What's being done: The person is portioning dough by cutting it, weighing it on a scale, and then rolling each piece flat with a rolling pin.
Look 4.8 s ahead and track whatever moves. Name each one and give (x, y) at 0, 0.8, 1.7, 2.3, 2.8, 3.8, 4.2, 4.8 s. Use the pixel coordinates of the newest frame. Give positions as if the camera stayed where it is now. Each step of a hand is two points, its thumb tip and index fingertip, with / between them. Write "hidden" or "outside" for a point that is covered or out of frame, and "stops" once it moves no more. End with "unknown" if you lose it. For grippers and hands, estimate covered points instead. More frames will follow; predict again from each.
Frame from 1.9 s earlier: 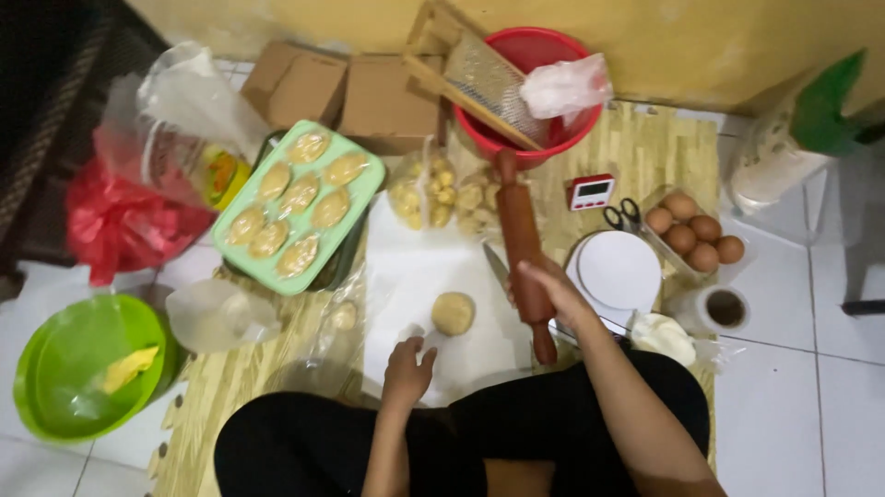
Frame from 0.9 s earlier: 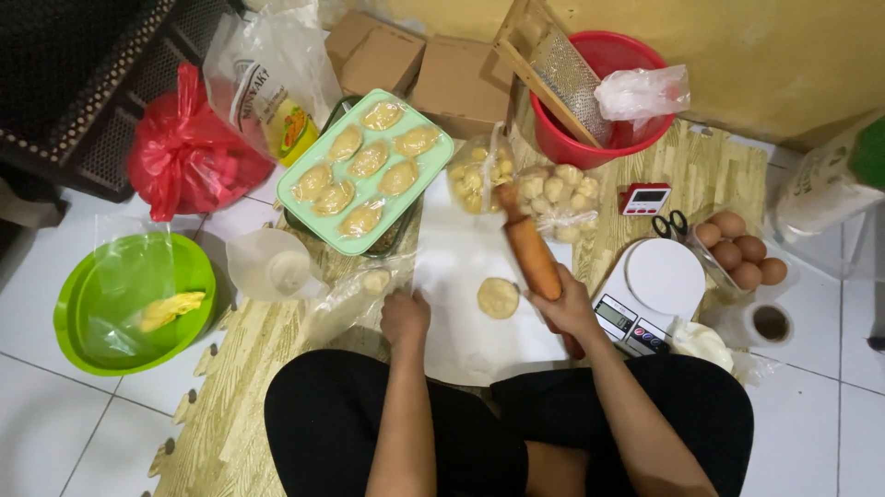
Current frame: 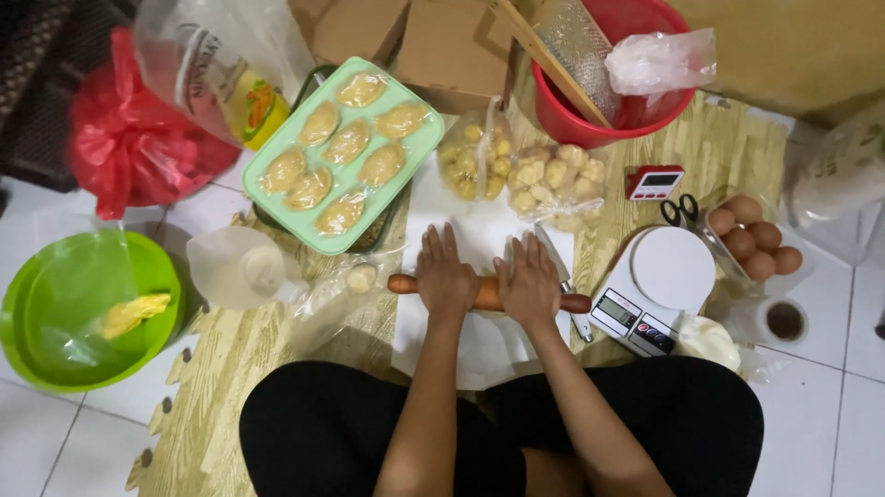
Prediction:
wooden rolling pin: (488, 293) (489, 300) (495, 308) (497, 277) (495, 308) (474, 341) (478, 332) (488, 334)
flattened dough piece: hidden (489, 278) (495, 284) (492, 305) (491, 288) stops
left hand: (461, 265)/(446, 228) (461, 263)/(443, 240) (473, 270)/(454, 246) (476, 228)/(453, 205) (473, 267)/(450, 246) (463, 339)/(448, 300) (447, 333)/(448, 298) (457, 328)/(451, 295)
right hand: (497, 258)/(515, 241) (501, 279)/(515, 257) (501, 284)/(520, 260) (502, 240)/(522, 225) (498, 286)/(515, 270) (475, 344)/(502, 308) (472, 335)/(497, 304) (478, 336)/(501, 306)

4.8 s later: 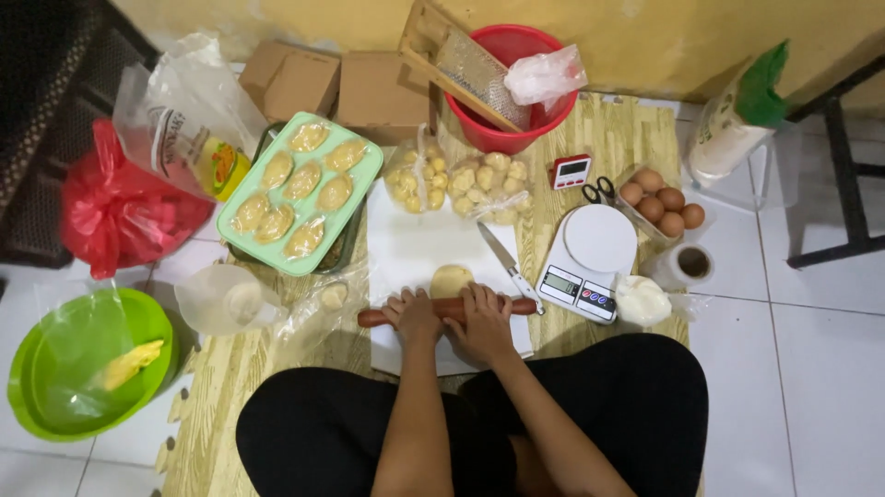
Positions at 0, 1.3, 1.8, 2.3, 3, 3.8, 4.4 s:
wooden rolling pin: (448, 311) (447, 267) (448, 273) (457, 315) (455, 332) stops
flattened dough piece: (451, 283) (456, 292) (453, 264) (461, 282) stops
bag of pale dough balls: (489, 186) (489, 186) (489, 186) (489, 186) (500, 182) (521, 162) (521, 165)
left hand: (427, 320)/(418, 293) (436, 241)/(413, 223) (432, 251)/(412, 235) (439, 305)/(426, 300) (461, 320)/(434, 277) (467, 334)/(433, 288) (468, 318)/(432, 284)
right hand: (443, 319)/(462, 292) (449, 249)/(463, 225) (462, 261)/(474, 238) (463, 313)/(480, 291) (486, 221)/(508, 187) (523, 190)/(529, 166) (528, 192)/(530, 186)

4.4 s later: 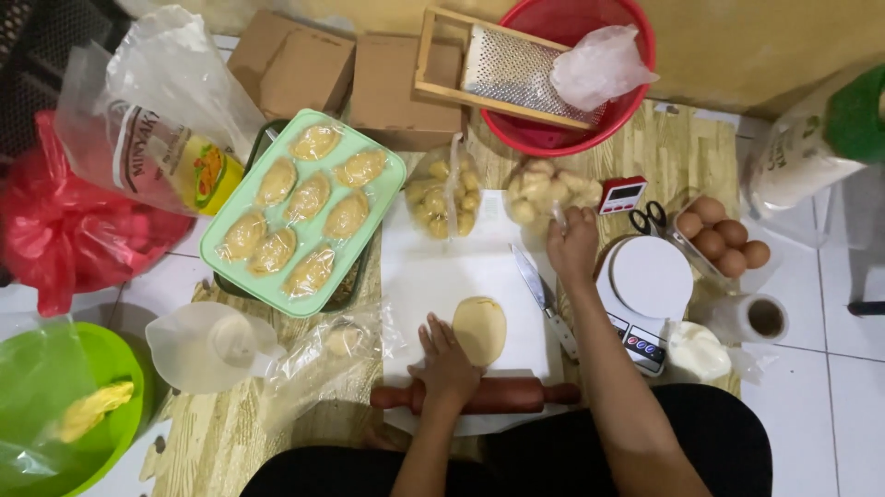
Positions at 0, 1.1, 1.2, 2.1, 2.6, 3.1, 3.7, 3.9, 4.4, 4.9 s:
bag of pale dough balls: (552, 193) (538, 235) stops
red plastic bowl: (567, 73) (543, 69) (546, 75) (537, 87) (537, 103) stops
crumpled white plastic bag: (603, 66) (603, 66) (603, 66) (603, 66) (454, 195) (481, 314) (424, 389) (312, 396) outside outside
left hand: (482, 365)/(441, 323) (483, 380)/(442, 327) (483, 376)/(442, 327) (485, 376)/(441, 328) (485, 377)/(441, 330) (448, 328)/(432, 297) (402, 408)/(417, 376) (314, 397)/(301, 391) (244, 424)/(136, 463) (404, 365)/(391, 342)
right hand: (559, 225)/(561, 216) (530, 147)/(557, 143) (541, 156)/(539, 151) (526, 148)/(504, 160) (480, 208)/(479, 185) (497, 317)/(493, 304) (447, 364)/(432, 334) (411, 383)/(397, 363) (406, 389)/(401, 377) (497, 341)/(495, 332)

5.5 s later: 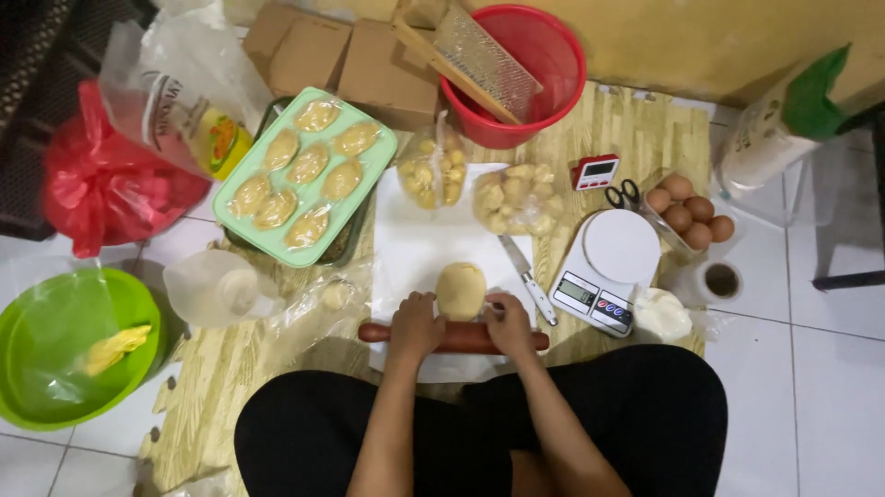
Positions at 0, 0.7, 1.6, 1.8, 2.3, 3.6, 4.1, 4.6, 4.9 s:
bag of pale dough balls: (519, 199) (519, 199) (519, 199) (519, 199) (519, 199) (536, 170) (533, 180) stops
red digital timer: (595, 173) (595, 173) (595, 173) (595, 173) (595, 173) (595, 173) (602, 178) (607, 187) (598, 193)
right hand: (486, 311)/(486, 300) (484, 294)/(487, 280) (469, 279)/(469, 262) (464, 278)/(460, 272) (472, 288)/(470, 270) (543, 207)/(566, 174) (586, 191)/(616, 161) (589, 192)/(620, 187) (605, 203)/(610, 190)

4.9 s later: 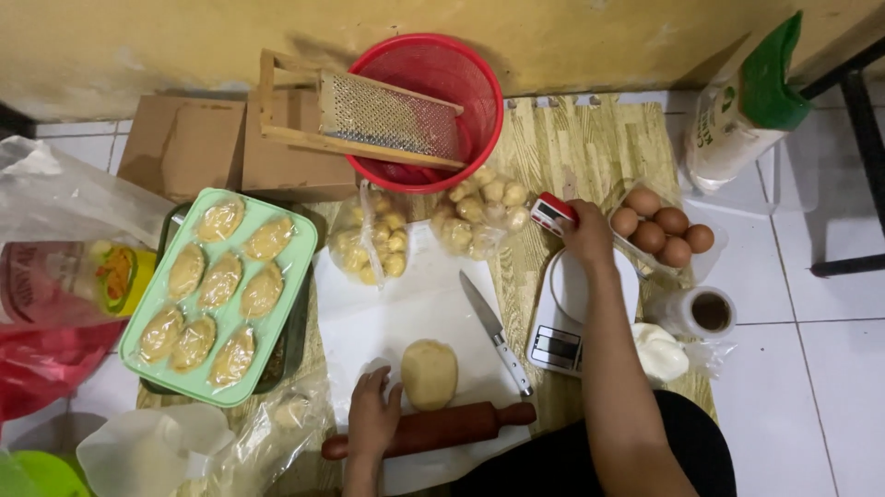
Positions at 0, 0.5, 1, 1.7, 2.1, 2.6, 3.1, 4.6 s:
bag of pale dough balls: (480, 211) (480, 211) (480, 211) (537, 172) (526, 175) stops
bag of yellow dough balls: (369, 240) (369, 240) (369, 240) (369, 240) (361, 235) (451, 241) (475, 207) (475, 207)
red digital timer: (553, 214) (529, 243) (541, 233) (552, 241) stops
white-handled knife: (496, 333) (496, 333) (496, 333) (496, 333) (496, 333) (496, 333) (496, 333) (430, 265)
left hand: (398, 389)/(388, 371) (399, 391)/(387, 374) (401, 393)/(391, 375) (411, 393)/(397, 370) (416, 396)/(402, 372) (414, 396)/(403, 369) (408, 390)/(390, 371) (398, 380)/(366, 367)
right hand: (563, 224)/(566, 206) (551, 253)/(537, 226) (543, 245)/(550, 208) (508, 225)/(509, 203) (369, 266)/(365, 214) (473, 220)/(469, 204) (440, 341)/(444, 323) (448, 280)/(438, 263)

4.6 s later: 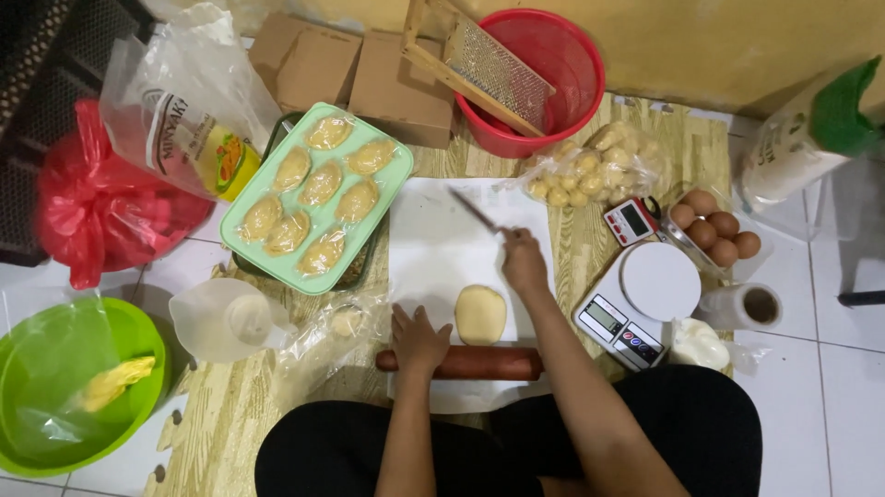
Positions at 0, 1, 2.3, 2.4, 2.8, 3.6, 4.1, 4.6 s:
wooden rolling pin: (470, 363) (470, 363) (485, 313) (484, 302) (482, 301) (483, 327) (477, 287) (477, 302)
white-handled knife: (495, 229) (520, 223) (538, 219) stops
left hand: (450, 323)/(418, 309) (449, 322)/(419, 308) (467, 282)/(437, 249) (461, 265)/(429, 238) (448, 261)/(431, 238) (444, 303)/(429, 283) (431, 228)/(414, 216) (437, 258)/(414, 243)
right hand: (507, 247)/(500, 230) (520, 241)/(523, 221) (482, 296)/(503, 265) (483, 274)/(503, 246) (482, 277)/(504, 246) (475, 329)/(511, 293) (473, 236)/(506, 212) (476, 273)/(505, 245)

